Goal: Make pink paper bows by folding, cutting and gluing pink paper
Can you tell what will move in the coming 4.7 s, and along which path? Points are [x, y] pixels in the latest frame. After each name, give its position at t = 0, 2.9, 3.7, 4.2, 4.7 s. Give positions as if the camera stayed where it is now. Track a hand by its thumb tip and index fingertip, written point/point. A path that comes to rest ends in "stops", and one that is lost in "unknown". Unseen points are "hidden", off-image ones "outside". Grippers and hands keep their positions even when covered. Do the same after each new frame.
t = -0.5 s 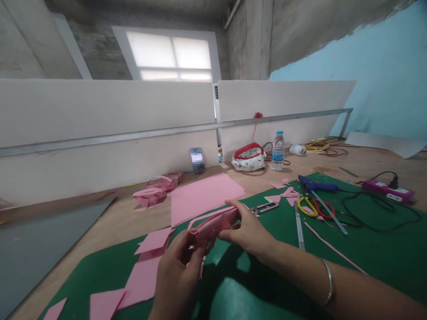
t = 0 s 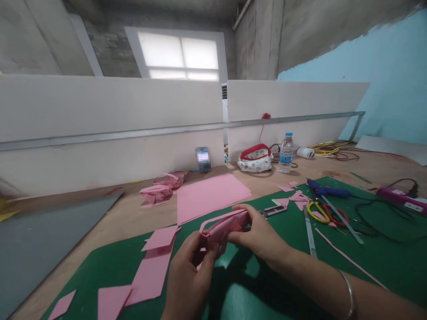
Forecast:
pink paper bow: [223, 227] [203, 221] [202, 220] [196, 216] [197, 217]
right hand: [227, 236]/[231, 209] [205, 227]/[209, 214] [204, 228]/[209, 212] [211, 210]/[208, 204] [213, 213]/[207, 208]

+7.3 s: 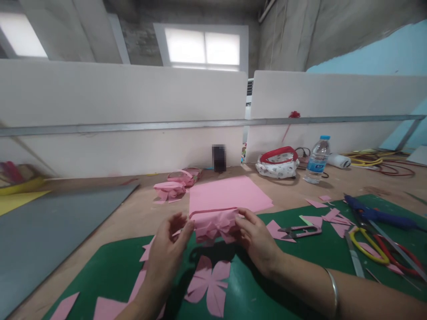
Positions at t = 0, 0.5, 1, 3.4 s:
pink paper bow: [215, 225] [163, 188] hidden [161, 199]
pink-handled thread snips: [300, 232] [300, 232] [300, 232] [334, 239]
left hand: [193, 220]/[185, 215] [155, 184]/[154, 183] unknown
right hand: [233, 218]/[232, 213] [227, 239]/[226, 225] [232, 245]/[225, 231] [353, 281]/[334, 261]

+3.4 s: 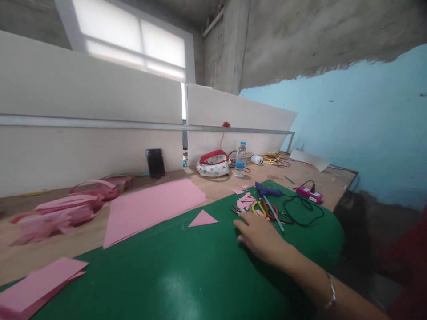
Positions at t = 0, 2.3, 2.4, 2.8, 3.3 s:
pink-handled thread snips: [238, 212] [249, 219] stops
pink paper triangle: [202, 219] outside outside stops
right hand: [244, 236]/[238, 228] outside outside outside [131, 269]/[118, 287]

